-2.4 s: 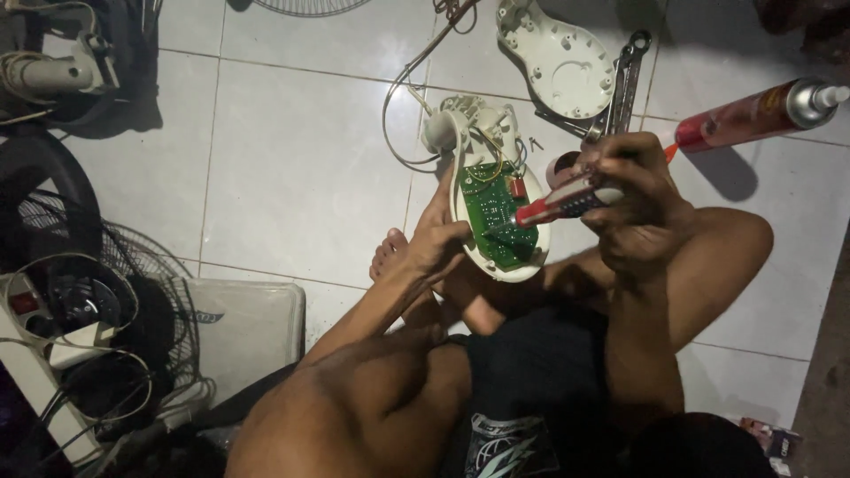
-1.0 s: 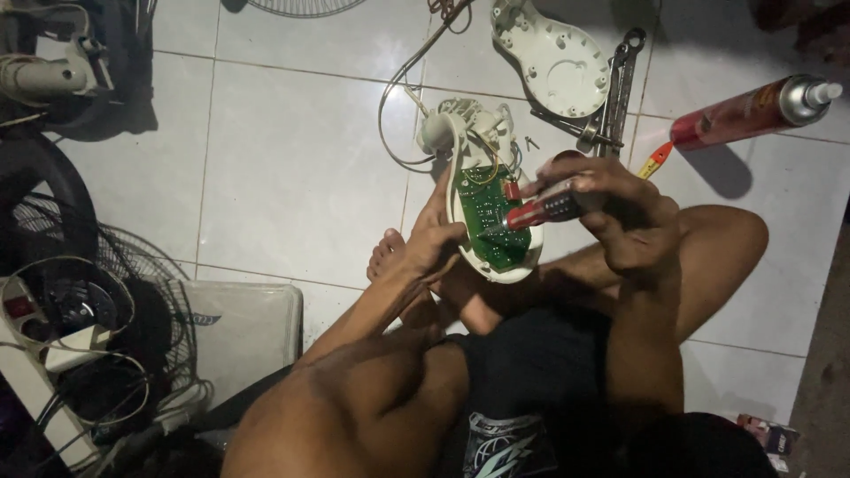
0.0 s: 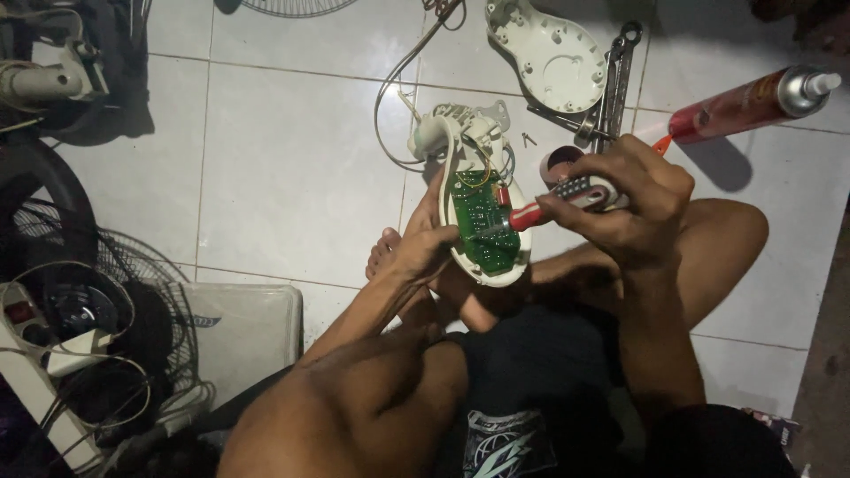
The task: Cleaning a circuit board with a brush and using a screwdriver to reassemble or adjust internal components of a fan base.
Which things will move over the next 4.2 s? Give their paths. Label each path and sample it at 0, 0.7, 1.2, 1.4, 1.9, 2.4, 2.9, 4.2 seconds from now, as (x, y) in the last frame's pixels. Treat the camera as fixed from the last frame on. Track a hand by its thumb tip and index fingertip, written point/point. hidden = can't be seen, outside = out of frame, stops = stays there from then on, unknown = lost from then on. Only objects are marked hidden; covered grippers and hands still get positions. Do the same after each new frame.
screwdriver with American flag handle: (555, 204) (554, 196) (563, 205) (589, 209) (594, 202) (595, 212) (600, 208) (594, 230)
right hand: (530, 190)/(566, 174) (545, 165)/(593, 157) (490, 231)/(491, 210) (508, 225)/(509, 226) (520, 247)/(520, 235) (520, 249)/(519, 243) (525, 244)/(525, 237) (633, 267)/(533, 218)

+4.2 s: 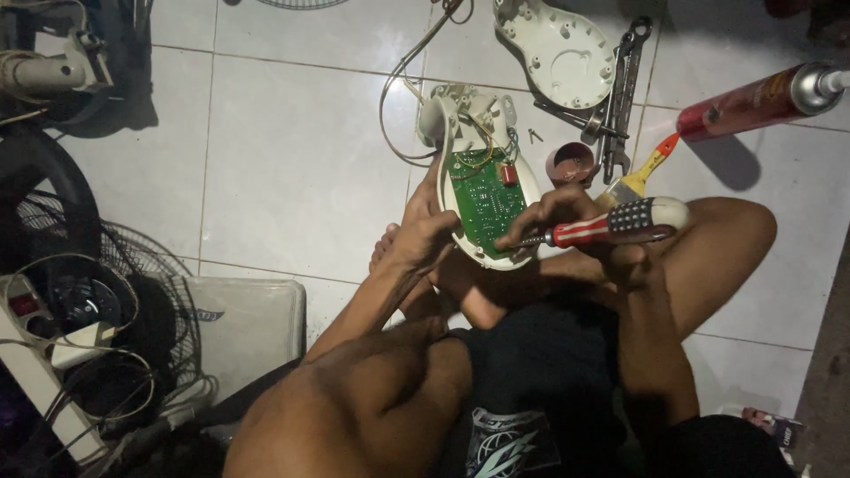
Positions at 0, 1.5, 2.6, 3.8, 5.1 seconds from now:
screwdriver with American flag handle: (604, 227) (575, 213) (615, 243) (582, 192) (568, 205)
left hand: (461, 222)/(450, 150) (455, 220)/(447, 149) (445, 227)/(447, 147) (459, 227)/(466, 151) (484, 196)/(468, 153)
right hand: (643, 266)/(540, 215) (552, 226)/(599, 181) (544, 249)/(531, 242) (514, 181)/(508, 175) (489, 189)/(518, 141)

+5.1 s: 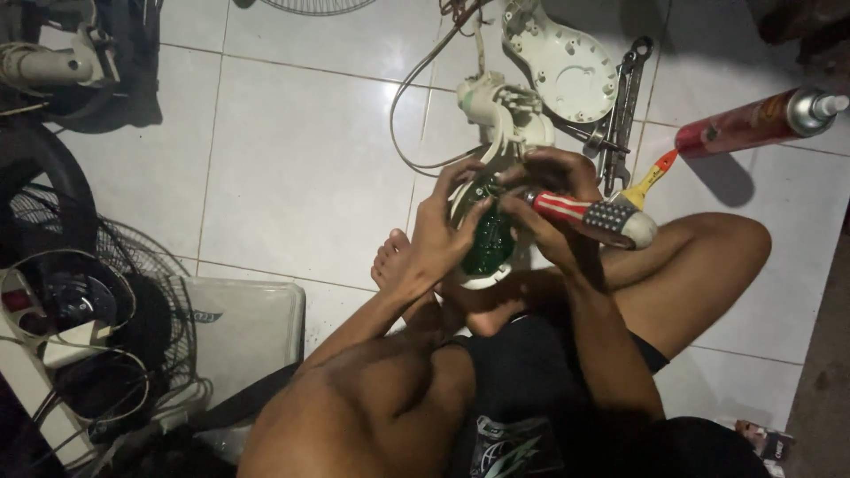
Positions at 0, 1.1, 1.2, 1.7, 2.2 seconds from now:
white fan housing with green circuit board: (497, 189) (497, 198) (496, 197) (490, 200) (483, 199)
screwdriver with American flag handle: (575, 214) (566, 207) (564, 214) (559, 217) (551, 214)
left hand: (491, 203)/(477, 159) (483, 209)/(468, 162) (482, 209)/(463, 162) (475, 212)/(468, 167) (469, 210)/(466, 169)
right hand: (498, 196)/(528, 150) (589, 245)/(603, 220) (590, 253)/(599, 235) (593, 254)/(554, 223) (580, 229)/(554, 201)

